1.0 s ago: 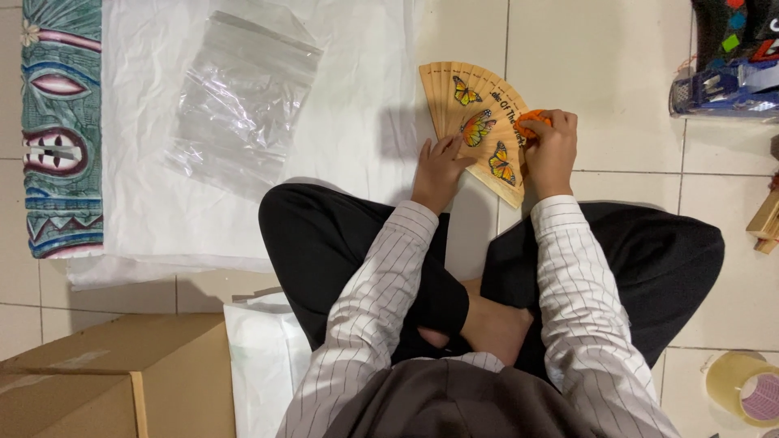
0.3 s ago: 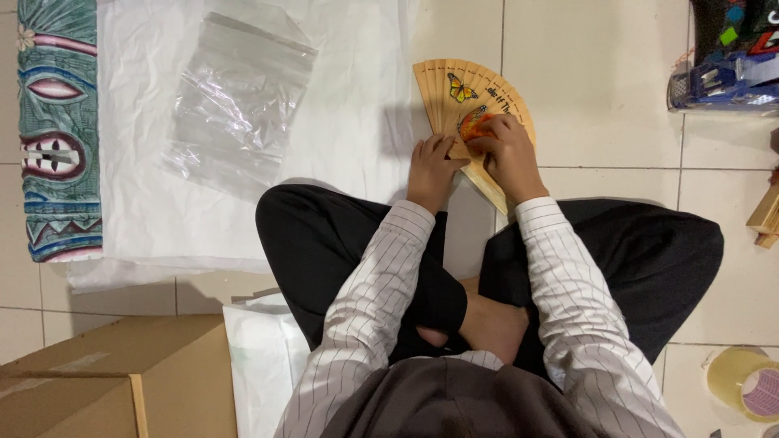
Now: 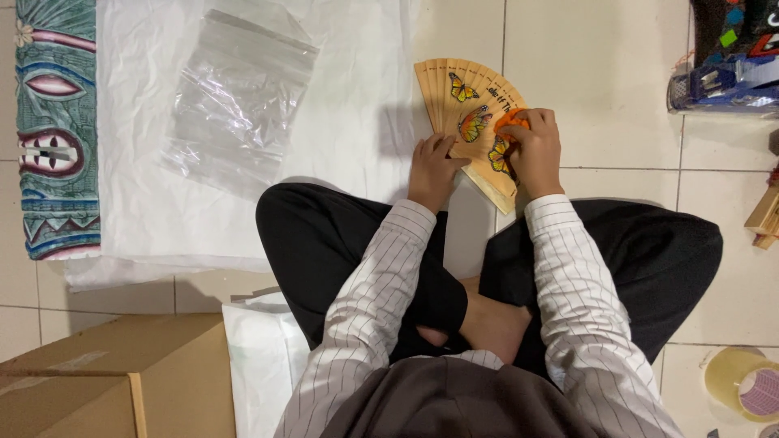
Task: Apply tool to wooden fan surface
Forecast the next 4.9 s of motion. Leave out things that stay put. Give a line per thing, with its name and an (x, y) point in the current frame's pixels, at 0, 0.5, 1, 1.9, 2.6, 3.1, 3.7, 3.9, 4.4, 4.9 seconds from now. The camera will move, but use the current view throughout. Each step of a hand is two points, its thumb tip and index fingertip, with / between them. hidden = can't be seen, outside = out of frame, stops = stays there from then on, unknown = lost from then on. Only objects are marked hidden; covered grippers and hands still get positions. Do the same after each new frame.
small orange cloth: (511, 122) (504, 131) (526, 125) (500, 133) (520, 124) (518, 120) (467, 131) (493, 128) (502, 128) (513, 121)
left hand: (458, 163)/(468, 163) (459, 162)/(468, 162) (460, 162)/(468, 163) (461, 163)/(468, 162) (462, 172)/(467, 165) (466, 178)/(470, 165) (444, 160)/(454, 144) stops
right hand: (514, 137)/(500, 135) (511, 140)/(495, 141) (533, 134)/(520, 133) (505, 148)/(488, 143) (526, 137)/(512, 134) (525, 133)/(510, 129) (475, 146)/(455, 139) (497, 141)/(479, 138) (511, 145)/(491, 135) (520, 139)/(506, 129)

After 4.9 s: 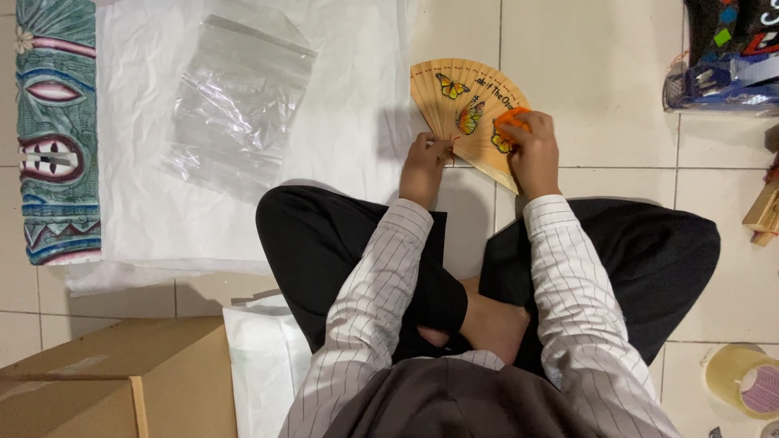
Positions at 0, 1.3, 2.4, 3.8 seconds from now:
small orange cloth: (511, 120) (496, 134) (501, 137) (534, 116)
left hand: (443, 161)/(450, 147) (448, 159)/(453, 147) (461, 162)/(469, 153) (462, 162)/(470, 155)
right hand: (518, 138)/(504, 128) (508, 152)/(486, 139) (514, 160)/(495, 150) (531, 137)/(525, 129)

